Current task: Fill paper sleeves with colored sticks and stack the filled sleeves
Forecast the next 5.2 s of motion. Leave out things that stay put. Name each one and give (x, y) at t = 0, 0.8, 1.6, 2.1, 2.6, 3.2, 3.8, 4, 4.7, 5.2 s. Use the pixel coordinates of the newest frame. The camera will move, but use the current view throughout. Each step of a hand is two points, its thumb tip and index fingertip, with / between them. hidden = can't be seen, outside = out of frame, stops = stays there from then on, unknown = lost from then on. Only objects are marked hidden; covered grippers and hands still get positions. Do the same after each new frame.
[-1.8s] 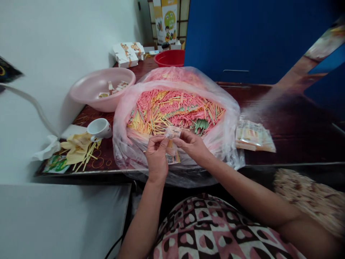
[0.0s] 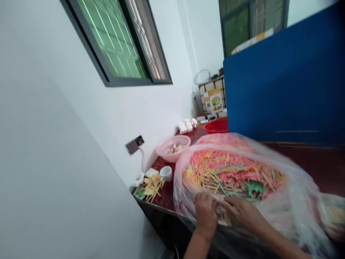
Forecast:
clear printed sleeve: (223, 214) (225, 199) (226, 199) (238, 226) (232, 211) (218, 200) (218, 201) (218, 200) (211, 188) (215, 192)
bunch of colored sticks: hidden hidden hidden hidden hidden hidden hidden hidden (213, 175) (226, 170)
left hand: (215, 198)/(216, 203) (221, 199)/(217, 187) (230, 197)/(220, 184) (241, 216)/(230, 209) (230, 205)/(229, 206) (212, 195)/(214, 197) (211, 196)/(214, 198) (211, 196)/(214, 199) (206, 188)/(207, 189) (210, 188)/(209, 190)
right hand: (221, 197)/(228, 210) (224, 200)/(229, 201) (224, 188)/(231, 197) (238, 208)/(252, 224) (233, 207)/(240, 214) (211, 176)/(203, 173) (203, 173)/(201, 174) (203, 171)/(201, 173) (210, 178)/(213, 181) (222, 166)/(224, 168)

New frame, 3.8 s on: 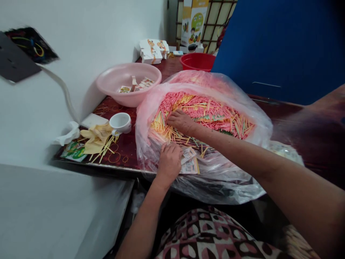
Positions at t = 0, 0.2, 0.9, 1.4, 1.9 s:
clear printed sleeve: (187, 155) (187, 155) (185, 146) (188, 149) (194, 148)
bunch of colored sticks: hidden hidden (186, 128) (210, 124) (215, 126)
left hand: (180, 152)/(182, 153) (180, 152)/(182, 153) (178, 146)/(179, 147) (183, 145)/(181, 147) (189, 143)/(187, 146)
right hand: (170, 125)/(167, 125) (171, 122)/(168, 124) (183, 132)/(185, 136) (209, 119)/(205, 121) (215, 120)/(208, 123)

